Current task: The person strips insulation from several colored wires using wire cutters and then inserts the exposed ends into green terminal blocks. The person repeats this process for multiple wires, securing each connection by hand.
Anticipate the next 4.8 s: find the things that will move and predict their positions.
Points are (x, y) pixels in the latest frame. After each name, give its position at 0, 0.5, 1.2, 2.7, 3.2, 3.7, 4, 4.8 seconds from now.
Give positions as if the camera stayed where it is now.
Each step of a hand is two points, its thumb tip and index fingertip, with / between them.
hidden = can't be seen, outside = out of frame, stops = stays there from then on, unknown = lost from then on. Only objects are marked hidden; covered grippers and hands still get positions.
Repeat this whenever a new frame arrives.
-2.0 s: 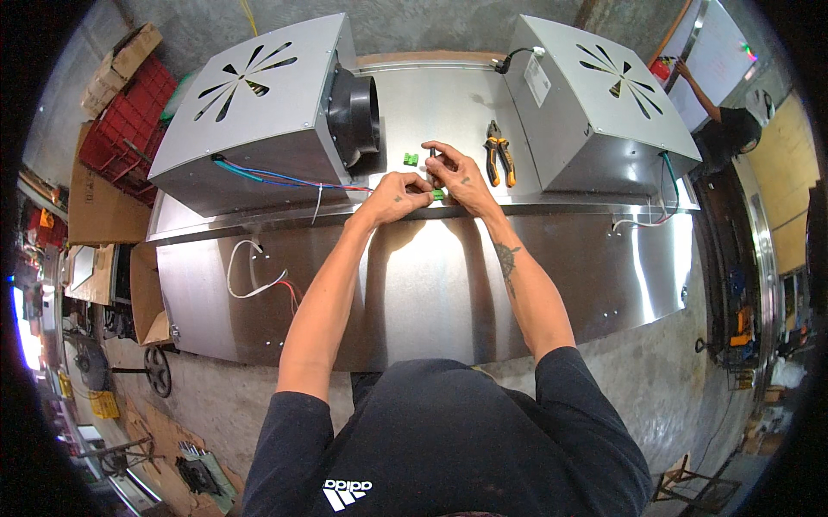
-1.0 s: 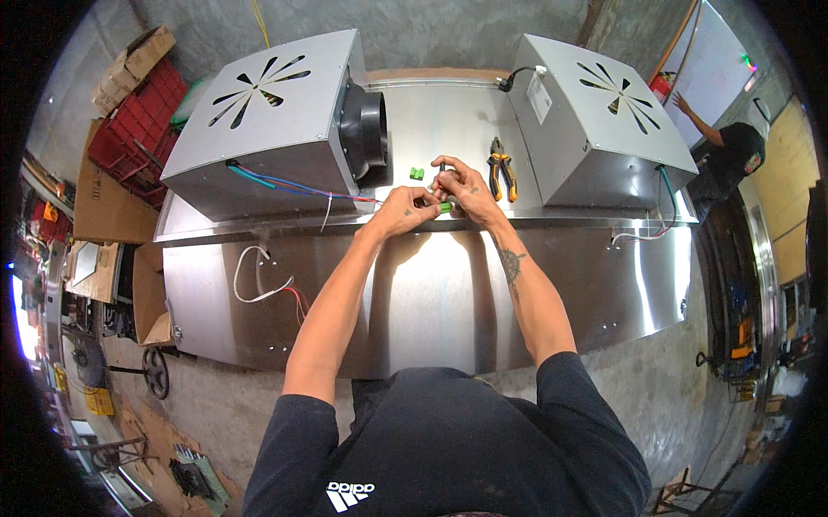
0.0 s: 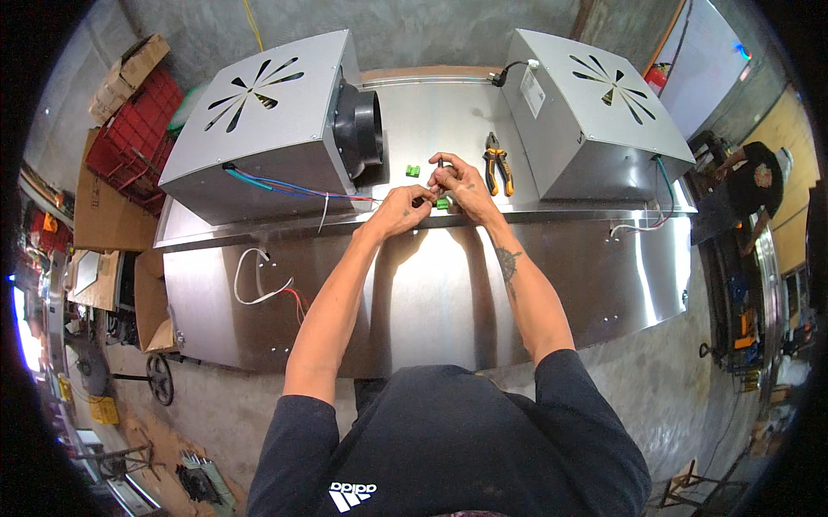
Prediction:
left hand: (429, 205)/(431, 202) (431, 205)/(431, 200) (431, 205)/(433, 200) (446, 211)/(438, 202) (446, 210)/(440, 201) (444, 207)/(438, 201) (443, 202)/(438, 199) (446, 209)/(440, 200)

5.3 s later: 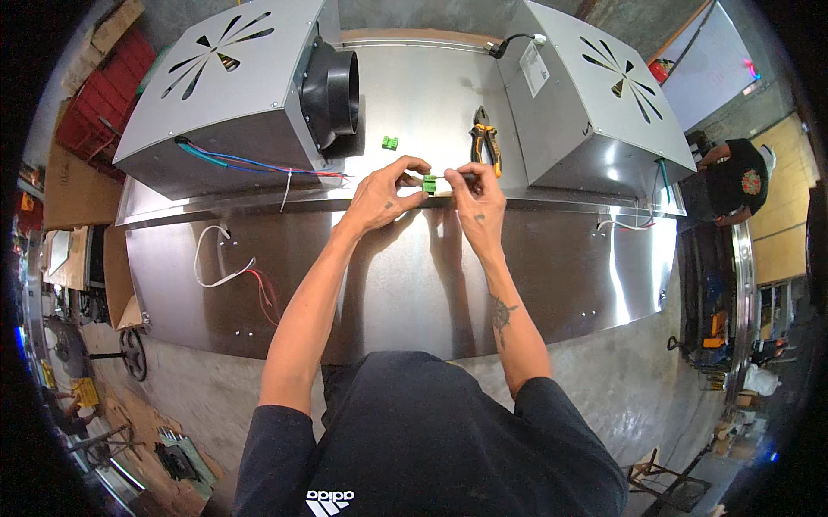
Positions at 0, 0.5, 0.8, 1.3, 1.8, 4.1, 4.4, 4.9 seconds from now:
green terminal block: (430, 185) (425, 184) (425, 185) (425, 188) (426, 186) (403, 312) stops
small black screwdriver: (459, 178) (448, 203) (447, 202) (438, 199) (444, 193) (419, 307) (419, 303) (420, 310)
left hand: (425, 196)/(424, 173) (422, 197)/(425, 175) (421, 197)/(424, 176) (419, 197)/(427, 177) (421, 202)/(431, 178) (413, 323)/(417, 296) (412, 321)/(407, 290) (403, 324)/(413, 295)
right hand: (448, 174)/(455, 174) (441, 205)/(445, 195) (440, 203)/(444, 194) (434, 209)/(438, 195) (444, 196)/(445, 195) (429, 322)/(427, 311) (430, 313)/(421, 301) (427, 321)/(419, 310)

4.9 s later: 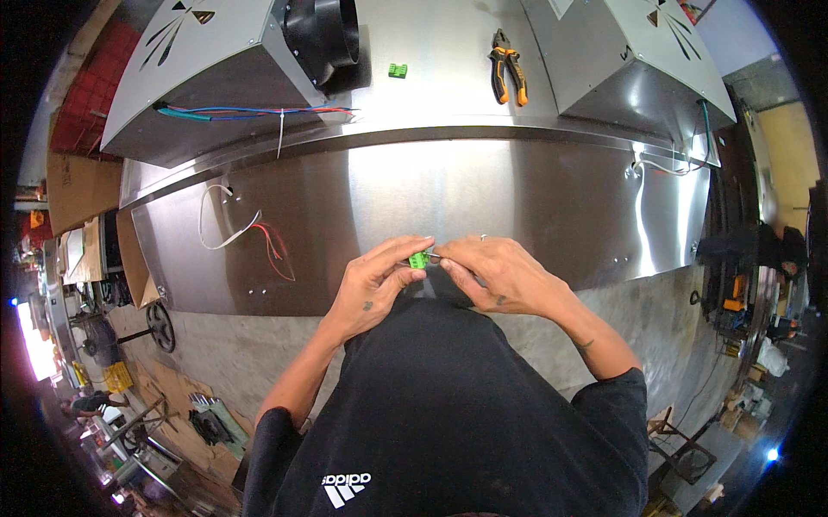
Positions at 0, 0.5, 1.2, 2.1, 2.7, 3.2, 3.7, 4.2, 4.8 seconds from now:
green terminal block: (418, 260) (420, 264) (419, 260) (423, 263) (420, 258) (422, 259) (423, 259) (424, 260) (431, 248)
small black screwdriver: (440, 256) (446, 261) (446, 254) (444, 255) (447, 250) (447, 249) (448, 248) (447, 247) (455, 238)
left hand: (421, 273)/(432, 239) (416, 277)/(419, 255) (418, 273)/(421, 247) (421, 273)/(423, 247) (418, 270)/(421, 246) (420, 272)/(422, 247) (421, 270)/(423, 246) (421, 270)/(425, 246) (428, 258)/(426, 234)
right hand: (448, 268)/(439, 256) (447, 268)/(442, 270) (450, 266)/(452, 258) (459, 266)/(447, 253) (459, 265)/(445, 246) (461, 260)/(447, 247) (460, 256)/(445, 234) (460, 256)/(440, 225) (465, 242)/(441, 210)

